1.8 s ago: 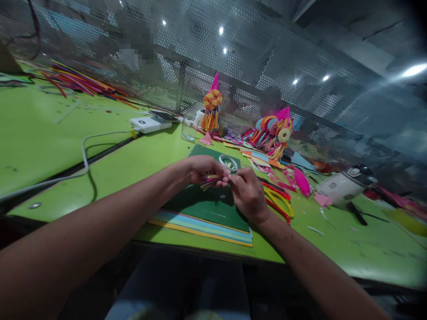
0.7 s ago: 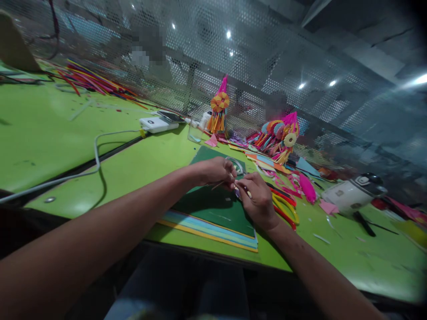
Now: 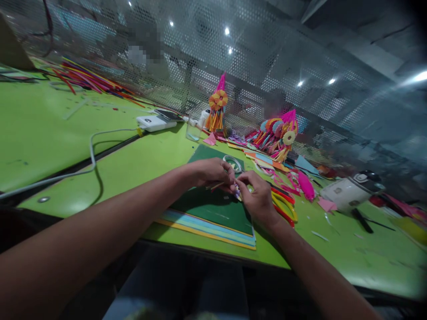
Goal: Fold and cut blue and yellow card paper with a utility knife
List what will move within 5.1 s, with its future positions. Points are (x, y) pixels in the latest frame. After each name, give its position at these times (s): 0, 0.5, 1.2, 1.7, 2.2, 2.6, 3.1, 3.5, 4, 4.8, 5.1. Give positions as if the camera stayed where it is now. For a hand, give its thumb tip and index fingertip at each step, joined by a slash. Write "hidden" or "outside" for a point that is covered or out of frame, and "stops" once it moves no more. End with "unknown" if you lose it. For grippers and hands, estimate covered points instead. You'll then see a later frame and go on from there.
purple and yellow paper ornament with tassels: (237, 188) (241, 191) (238, 192) (236, 192) (242, 191) (244, 191) (245, 189) (248, 186) (247, 187) (243, 183) (239, 177)
left hand: (235, 185)/(234, 181) (233, 183)/(233, 181) (233, 185)/(233, 181) (235, 185)/(234, 181) (238, 181)/(239, 176) (240, 181)/(244, 183) (244, 179)/(250, 182) (243, 173)/(242, 170) (244, 176)/(244, 175) (239, 170)/(240, 171) (232, 167)/(235, 166)
right hand: (238, 181)/(237, 185) (242, 176)/(242, 174) (236, 182)/(238, 187) (235, 181)/(237, 185) (239, 178)/(243, 175) (244, 180)/(244, 177) (248, 177)/(249, 176) (253, 173)/(251, 171) (245, 173)/(246, 178) (250, 170)/(246, 173) (239, 181)/(238, 172)

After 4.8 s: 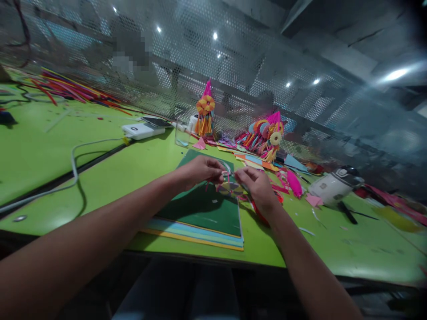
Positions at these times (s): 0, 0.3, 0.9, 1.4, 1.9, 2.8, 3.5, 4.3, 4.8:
purple and yellow paper ornament with tassels: (230, 187) (226, 181) (244, 173) (244, 154) (226, 161) (205, 130) (219, 147) (219, 149) (224, 162)
left hand: (226, 173)/(227, 174) (220, 171)/(222, 170) (222, 182)/(223, 181) (219, 182)/(233, 176) (222, 153)/(228, 171) (199, 129)/(204, 132) (218, 148)/(222, 145) (218, 142)/(229, 142) (223, 154)/(233, 168)
right hand: (235, 173)/(233, 176) (227, 185)/(226, 176) (249, 168)/(249, 159) (244, 150)/(241, 139) (222, 157)/(217, 147) (214, 167)/(212, 170) (253, 181)/(246, 187) (221, 123)/(217, 131) (225, 141)/(222, 146)

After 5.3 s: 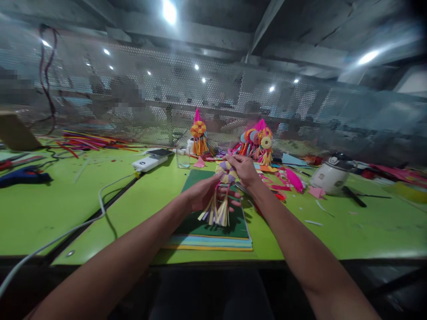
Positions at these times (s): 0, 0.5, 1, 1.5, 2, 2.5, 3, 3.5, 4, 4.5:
purple and yellow paper ornament with tassels: (227, 172) (225, 181) (224, 177) (221, 181) (224, 180) (226, 180) (225, 178) (227, 176) (226, 174) (203, 161)
left hand: (224, 174)/(237, 186) (223, 176)/(235, 193) (222, 176)/(235, 184) (223, 177)/(232, 183) (225, 178)/(228, 182) (224, 178)/(228, 180) (226, 179)/(229, 183) (228, 178)/(234, 182) (227, 179)/(231, 185) (207, 165)/(212, 164)
right hand: (225, 156)/(223, 161) (220, 163)/(220, 168) (220, 162)/(218, 166) (218, 163)/(217, 167) (220, 161)/(218, 166) (222, 159)/(220, 164) (224, 157)/(223, 162) (228, 154)/(226, 159) (228, 152)/(225, 162) (214, 166)/(214, 172)

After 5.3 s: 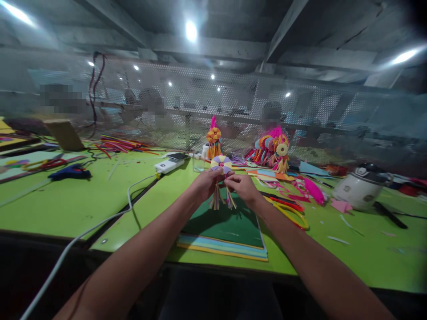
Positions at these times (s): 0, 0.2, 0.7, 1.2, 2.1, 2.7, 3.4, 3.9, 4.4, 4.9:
purple and yellow paper ornament with tassels: (221, 165) (221, 165) (221, 165) (221, 165) (227, 168) (233, 172) (234, 175) (234, 176) stops
left hand: (224, 169)/(228, 169) (224, 169)/(228, 169) (224, 170)/(228, 168) (223, 168)/(227, 169) (229, 173)/(234, 171) (233, 176)/(239, 175) (237, 178)/(238, 177) stops
right hand: (224, 181)/(225, 186) (224, 182)/(225, 186) (223, 182)/(225, 186) (229, 185)/(227, 187) (236, 165)/(235, 173) (232, 171)/(233, 174) (238, 165)/(240, 169) stops

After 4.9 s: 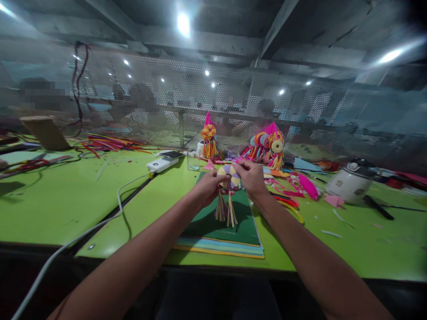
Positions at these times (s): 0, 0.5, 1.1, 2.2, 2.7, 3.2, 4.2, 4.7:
purple and yellow paper ornament with tassels: (229, 177) (229, 177) (230, 175) (235, 180) (235, 177) (224, 149) (214, 127) (214, 129)
left hand: (235, 177)/(234, 175) (236, 179)/(236, 175) (227, 166)/(237, 169) (235, 178)/(240, 181) (241, 190)/(241, 193) (229, 178)/(227, 175) (212, 198)/(214, 197) unknown
right hand: (233, 163)/(233, 169) (235, 163)/(234, 169) (235, 161)/(235, 168) (241, 159)/(244, 165) (240, 152)/(240, 156) (222, 126)/(225, 130) (203, 109)/(205, 110) unknown

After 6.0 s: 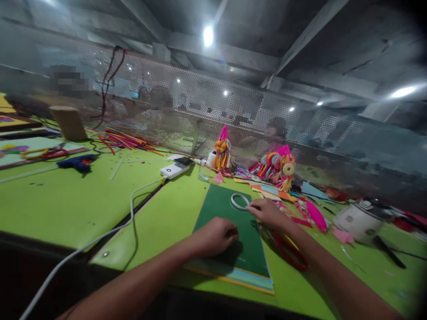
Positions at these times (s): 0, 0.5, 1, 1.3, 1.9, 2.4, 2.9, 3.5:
black smartphone: (184, 161) (184, 161) (184, 161) (184, 161) (189, 160) (184, 139) (241, 183) (247, 197)
left hand: (236, 236)/(238, 241) (238, 228)/(234, 235) (232, 208)/(227, 213) (192, 159)/(188, 157) (192, 165)/(184, 160) (188, 143)/(174, 140) (242, 190)/(232, 178) (240, 193)/(240, 190)
right hand: (247, 206)/(248, 213) (249, 203)/(247, 210) (247, 206)/(245, 214) (246, 206)/(245, 216) (245, 210)/(244, 219) (246, 208)/(245, 217) (256, 197)/(244, 201) (256, 198)/(249, 196)

